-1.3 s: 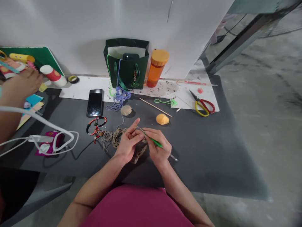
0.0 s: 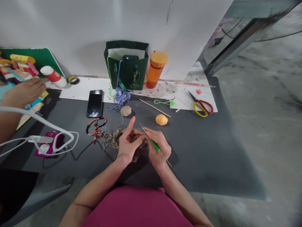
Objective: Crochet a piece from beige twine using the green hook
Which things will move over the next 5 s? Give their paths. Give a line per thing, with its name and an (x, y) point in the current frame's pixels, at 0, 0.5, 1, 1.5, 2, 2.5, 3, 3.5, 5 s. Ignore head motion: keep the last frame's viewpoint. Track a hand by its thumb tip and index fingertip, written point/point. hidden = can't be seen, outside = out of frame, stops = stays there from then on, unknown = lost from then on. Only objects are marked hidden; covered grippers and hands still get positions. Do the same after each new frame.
green crochet hook: (155, 145) (165, 129) (158, 145) (162, 129) (159, 142) (167, 132) (160, 132) (159, 138) (167, 130)
left hand: (146, 136)/(136, 117) (143, 134)/(143, 121) (144, 135)/(143, 122) (144, 137)/(142, 120) (146, 136)/(140, 118) (145, 135)/(141, 119) (147, 138)/(143, 122) (145, 135)/(142, 121) (143, 135)/(143, 123)
right hand: (146, 137)/(144, 136) (158, 130)/(155, 131) (147, 138)/(144, 137) (156, 129)/(153, 130) (149, 135)/(146, 135) (161, 130)/(157, 132) (154, 131)/(152, 132) (149, 134)/(147, 134) (161, 131)/(156, 132)

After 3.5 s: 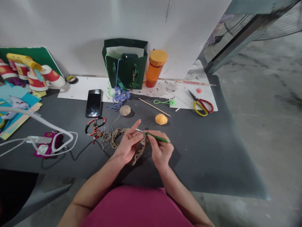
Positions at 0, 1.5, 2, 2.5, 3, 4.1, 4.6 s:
green crochet hook: (159, 138) (166, 129) (163, 137) (160, 132) (163, 135) (159, 138) (161, 129)
right hand: (148, 134)/(146, 133) (160, 130)/(156, 132) (153, 135)/(150, 133) (152, 132)/(151, 131) (154, 133)/(152, 132) (149, 134)/(146, 134) (156, 129)/(152, 132)

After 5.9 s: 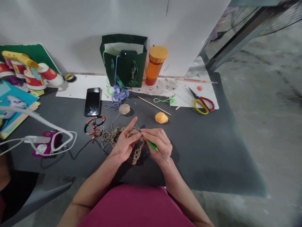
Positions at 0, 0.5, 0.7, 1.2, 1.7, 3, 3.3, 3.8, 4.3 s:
green crochet hook: (153, 145) (165, 129) (160, 132) (162, 134) (166, 127) (159, 128) (156, 133) (160, 130) (166, 135)
beige crocheted twine piece: (138, 149) (141, 147) (143, 144) (141, 147) (142, 145) (140, 148) (140, 149) (142, 143) (136, 149)
left hand: (142, 134)/(138, 118) (143, 135)/(142, 121) (144, 137)/(141, 120) (144, 136)/(141, 120) (146, 137)/(144, 124) (143, 140)/(147, 125) (145, 137)/(142, 120) (146, 139)/(145, 123) (143, 135)/(140, 120)
right hand: (145, 138)/(141, 136) (159, 130)/(155, 131) (152, 133)/(151, 132) (153, 132)/(150, 132) (162, 127)/(157, 131) (156, 126)/(151, 131) (149, 132)/(146, 132) (155, 130)/(153, 131) (160, 135)/(154, 135)

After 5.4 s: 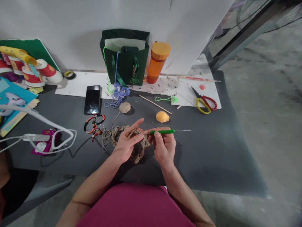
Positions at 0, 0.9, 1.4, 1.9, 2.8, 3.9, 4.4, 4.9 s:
green crochet hook: (162, 132) (170, 130) (160, 136) (164, 134) (167, 131) (167, 129) (161, 132) (155, 142)
right hand: (155, 132)/(152, 131) (164, 130)/(160, 132) (152, 135)/(147, 132) (157, 133)/(154, 133) (160, 131)/(156, 133) (161, 129)/(157, 131) (153, 131)/(151, 130) (147, 137)/(144, 135)

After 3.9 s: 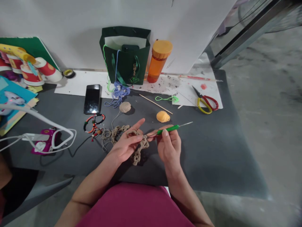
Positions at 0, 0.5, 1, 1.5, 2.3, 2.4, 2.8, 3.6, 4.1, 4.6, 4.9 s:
green crochet hook: (168, 129) (162, 132) (156, 142) (162, 132) (166, 130) (164, 130) (165, 132) (157, 131) (158, 129) (166, 128) (162, 137)
beige crocheted twine piece: (141, 147) (143, 145) (140, 147) (143, 144) (136, 146) (136, 146) (135, 146) (137, 146) (146, 146) (148, 147) (146, 144)
left hand: (144, 137)/(144, 121) (146, 137)/(139, 116) (145, 135)/(140, 117) (144, 136)/(147, 124) (143, 138)/(147, 124) (144, 140)/(149, 124) (144, 141)/(149, 124) (147, 138)/(138, 117) (146, 135)/(144, 121) (145, 133)/(143, 121) (143, 134)/(138, 120)
right hand: (161, 129)/(157, 131) (154, 131)/(151, 131) (147, 137)/(144, 136) (158, 131)/(153, 132) (161, 130)/(158, 133) (160, 129)/(157, 132) (160, 131)/(157, 132) (154, 130)/(152, 131) (154, 128)/(152, 130) (161, 127)/(156, 130) (153, 135)/(148, 135)

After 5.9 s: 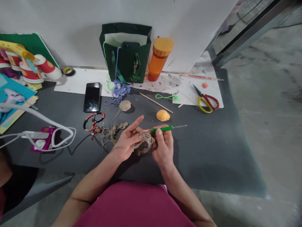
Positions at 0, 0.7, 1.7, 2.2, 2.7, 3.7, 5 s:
green crochet hook: (161, 129) (159, 138) (162, 128) (152, 128) (134, 115) (99, 102) (141, 120)
beige crocheted twine piece: (146, 142) (145, 145) (148, 146) (144, 146) (132, 143) (143, 125) (149, 145)
left hand: (145, 136)/(143, 117) (145, 133)/(141, 116) (146, 139)/(148, 121) (142, 131)/(140, 116) (126, 120)/(120, 107) (95, 113)/(90, 104) (131, 125)/(129, 113)
right hand: (157, 128)/(155, 130) (150, 133)/(148, 133) (159, 126)/(154, 131) (148, 129)/(144, 128) (136, 154)/(137, 159) (181, 131)/(178, 126) (165, 144)/(167, 139)

